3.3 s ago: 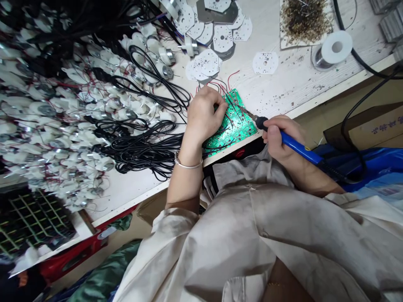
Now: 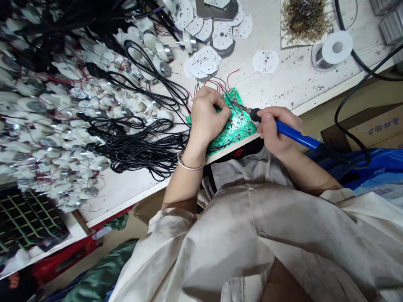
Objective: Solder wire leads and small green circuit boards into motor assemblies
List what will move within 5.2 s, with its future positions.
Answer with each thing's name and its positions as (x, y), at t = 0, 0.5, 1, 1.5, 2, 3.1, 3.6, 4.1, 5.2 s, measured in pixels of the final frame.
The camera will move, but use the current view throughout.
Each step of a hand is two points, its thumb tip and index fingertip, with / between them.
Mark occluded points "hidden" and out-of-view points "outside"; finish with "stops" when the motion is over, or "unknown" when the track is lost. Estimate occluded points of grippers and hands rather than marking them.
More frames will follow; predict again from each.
blue soldering iron: (281, 128) (279, 120) (293, 115) (286, 120) (278, 123) (273, 124) (279, 116) (277, 118) (275, 121)
black power cable: hidden hidden hidden hidden hidden outside (152, 146) (151, 150) (152, 152)
left hand: (225, 104)/(223, 109) (226, 105)/(223, 109) (227, 104)/(222, 109) (222, 108)/(222, 110) (221, 107)/(223, 110) outside (188, 145)/(200, 132) (230, 139)/(227, 139) (223, 132)/(225, 135)
right hand: (262, 117)/(254, 114) (257, 107)/(248, 112) (275, 107)/(264, 99) (274, 110)/(268, 103) (267, 113)/(263, 106) (261, 116)/(260, 107) (265, 105)/(264, 97) (264, 110)/(259, 98) (265, 113)/(259, 101)

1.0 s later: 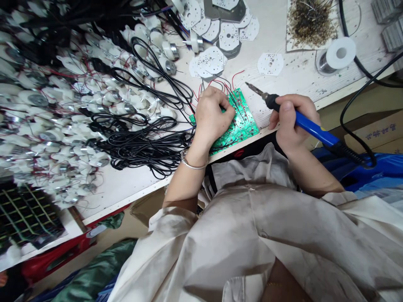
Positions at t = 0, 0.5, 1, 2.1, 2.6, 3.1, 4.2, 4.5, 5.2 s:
blue soldering iron: (296, 117) (289, 122) (281, 124) (275, 125) (282, 118) (280, 120) (278, 122) (276, 122) (298, 151)
black power cable: hidden hidden hidden outside (156, 143) (154, 147) (155, 150) (153, 149) (153, 146)
left hand: (230, 105)/(225, 109) (225, 108)/(225, 110) (224, 108)/(226, 110) outside (191, 144)/(204, 131) (233, 139)/(229, 139) (226, 132)/(228, 134) (235, 119)/(235, 125) (233, 123)/(235, 127)
right hand: (279, 108)/(268, 101) (278, 112)/(271, 104) (271, 115)/(266, 108) (264, 117)/(263, 108) (268, 106)/(267, 99) (267, 111)/(262, 100) (268, 114)/(263, 103) (265, 114)/(261, 103) (282, 143)/(275, 138)

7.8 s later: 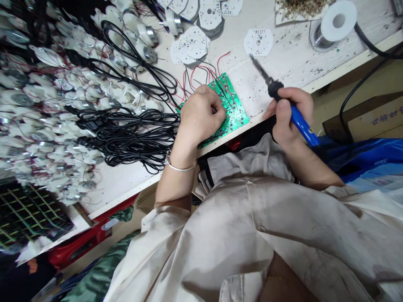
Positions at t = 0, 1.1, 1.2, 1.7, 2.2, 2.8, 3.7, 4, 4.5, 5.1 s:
blue soldering iron: hidden (268, 114) (272, 117) (267, 115) (266, 119) (270, 117) (266, 113) (265, 113) (270, 123) (261, 131)
black power cable: hidden hidden hidden outside (82, 15) (142, 92) (140, 110) (144, 103) (149, 102) (141, 102)
left hand: (220, 110)/(220, 113) (220, 111)/(222, 115) (219, 107)/(220, 112) (86, 6)/outside unknown

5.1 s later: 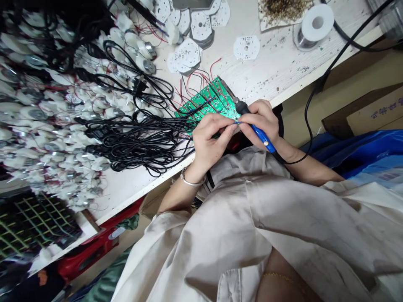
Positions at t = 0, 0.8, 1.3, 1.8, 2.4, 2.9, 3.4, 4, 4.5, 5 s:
blue soldering iron: (255, 128) (288, 149) (281, 151) (286, 150) (287, 147) (292, 144) (286, 152) (283, 149) (291, 146) (287, 148)
left hand: (239, 125)/(234, 124) (226, 122)/(225, 128) (226, 124)/(224, 128) (226, 124)/(224, 129) (225, 124)/(224, 128) (226, 123)/(227, 126) (230, 126)/(229, 131) (230, 126)/(230, 131) (230, 126)/(229, 131) (227, 124)/(227, 126)
right hand: (240, 128)/(235, 121) (269, 138)/(263, 137) (264, 141)/(256, 141) (270, 138)/(263, 139) (271, 137)/(264, 136) (277, 133)/(268, 132) (272, 142)/(264, 140) (266, 139)/(259, 138) (274, 138)/(264, 136) (272, 138)/(263, 136)

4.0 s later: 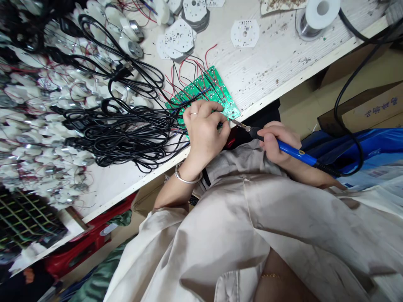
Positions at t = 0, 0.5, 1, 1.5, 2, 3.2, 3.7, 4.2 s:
blue soldering iron: (281, 146) (289, 143) (285, 145) (278, 144) (282, 150) (285, 144) (283, 138) (300, 132)
right hand: (263, 135)/(256, 134) (272, 133)/(261, 131) (269, 134)/(260, 132) (261, 135)/(255, 133) (266, 138)/(257, 138) (269, 134)/(261, 132) (263, 127)/(255, 130) (287, 118)/(274, 116)

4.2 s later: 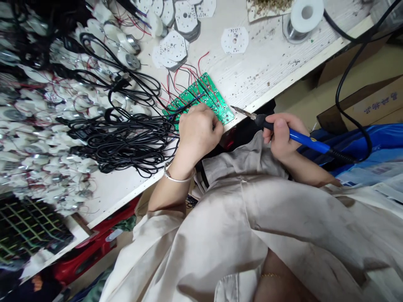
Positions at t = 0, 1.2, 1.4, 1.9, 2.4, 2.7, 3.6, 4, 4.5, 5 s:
blue soldering iron: (289, 133) outside outside outside stops
green circuit board panel: (200, 107) (200, 107) (200, 107) (200, 107) (207, 112) (202, 113) (192, 115) (196, 110) stops
left hand: (216, 122)/(217, 127) (218, 119)/(218, 123) (217, 119)/(219, 122) (199, 120)/(200, 112) (195, 114)/(180, 94) (194, 115)/(182, 95) (208, 138)/(201, 120) (205, 138)/(202, 126) (206, 137)/(207, 129) (204, 135)/(206, 128)
right hand: (279, 119)/(266, 117) outside outside outside (206, 101)/(198, 83) (195, 110)/(201, 93) (215, 119)/(205, 91) (224, 124)/(217, 107) (227, 127)/(218, 115) (225, 124)/(218, 114)

